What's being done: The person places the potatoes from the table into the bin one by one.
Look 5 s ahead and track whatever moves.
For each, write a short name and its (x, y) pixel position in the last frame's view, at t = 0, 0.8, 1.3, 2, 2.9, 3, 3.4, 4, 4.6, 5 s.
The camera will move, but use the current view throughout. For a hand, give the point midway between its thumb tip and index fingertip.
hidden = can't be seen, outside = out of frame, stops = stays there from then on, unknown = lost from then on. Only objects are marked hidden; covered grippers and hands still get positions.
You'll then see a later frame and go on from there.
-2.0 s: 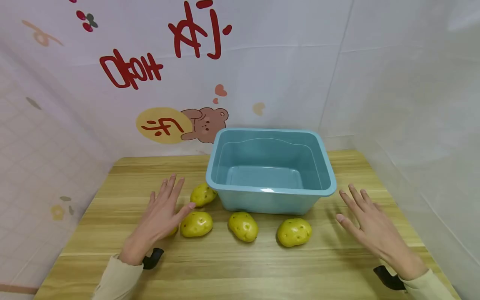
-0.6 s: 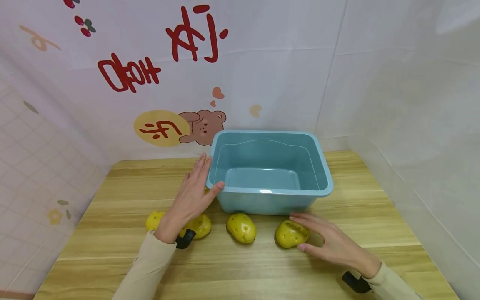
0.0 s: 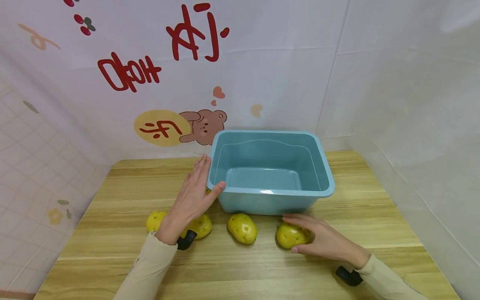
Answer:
yellow potato: (292, 235) (293, 236) (298, 236) (307, 231) (316, 203) (316, 197) (310, 170) (294, 148) (277, 138) (271, 141)
right hand: (288, 236) (288, 236) (293, 237) (302, 232) (312, 204) (312, 198) (307, 171) (290, 147) (272, 137) (266, 141)

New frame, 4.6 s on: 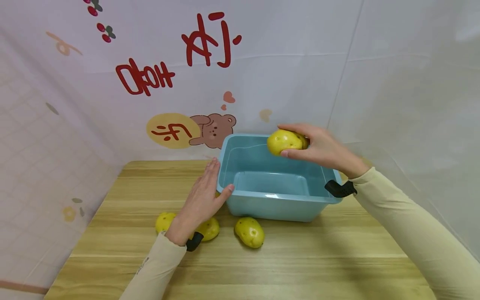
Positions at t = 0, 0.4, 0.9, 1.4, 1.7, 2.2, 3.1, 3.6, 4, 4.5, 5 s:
yellow potato: (287, 142) (281, 145) (276, 154) (276, 161) (273, 179) (291, 181) stops
right hand: (282, 141) (276, 144) (271, 154) (271, 161) (271, 160) (280, 148) (330, 166) stops

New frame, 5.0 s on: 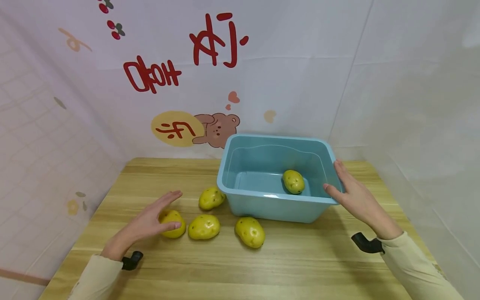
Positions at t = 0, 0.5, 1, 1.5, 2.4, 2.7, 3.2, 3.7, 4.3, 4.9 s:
yellow potato: (173, 224) (173, 224) (172, 225) (172, 225) (171, 220) (175, 215) (182, 206) (194, 194) (213, 178) (239, 162)
left hand: (181, 209) (180, 216) (179, 223) (174, 228) (172, 222) (176, 217) (183, 207) (194, 195) (214, 180) (238, 164)

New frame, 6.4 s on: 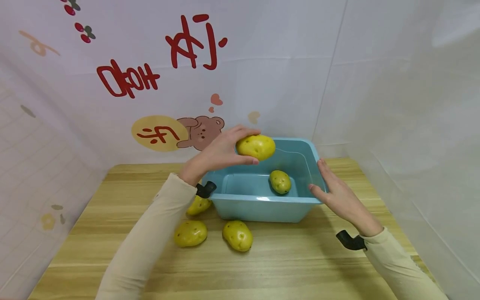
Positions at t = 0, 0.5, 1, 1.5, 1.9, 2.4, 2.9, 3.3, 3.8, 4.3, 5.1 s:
yellow potato: (257, 148) (258, 148) (260, 154) (259, 160) (257, 186) (226, 192) stops
left hand: (260, 147) (262, 148) (264, 156) (263, 160) (264, 161) (260, 137) (224, 145) (199, 167) (190, 200) (193, 222) (195, 235)

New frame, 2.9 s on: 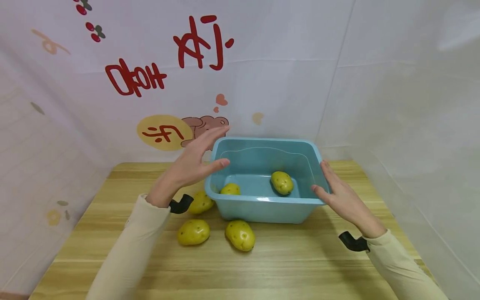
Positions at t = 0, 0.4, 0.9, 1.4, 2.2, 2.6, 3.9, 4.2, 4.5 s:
yellow potato: (193, 232) (193, 232) (193, 232) (193, 232) (193, 232) (194, 235) (199, 232) (202, 230) (208, 226)
left hand: (230, 144) (205, 166) (195, 198) (197, 220) (198, 233) (199, 238) (207, 234) (210, 232) (215, 229)

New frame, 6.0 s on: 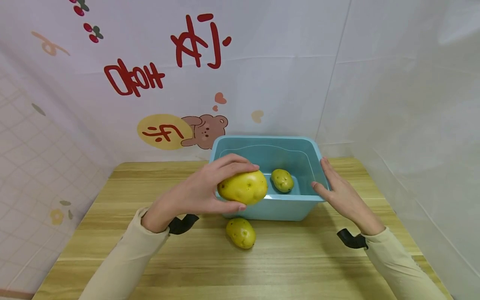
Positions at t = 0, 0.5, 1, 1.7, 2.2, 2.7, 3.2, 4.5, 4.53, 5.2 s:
yellow potato: (243, 187) (253, 167) (263, 150) (262, 149) (262, 155) (262, 160) (255, 189) stops
left hand: (251, 191) (261, 170) (272, 152) (269, 150) (268, 157) (268, 163) (269, 151) (218, 155) (216, 155) (197, 168)

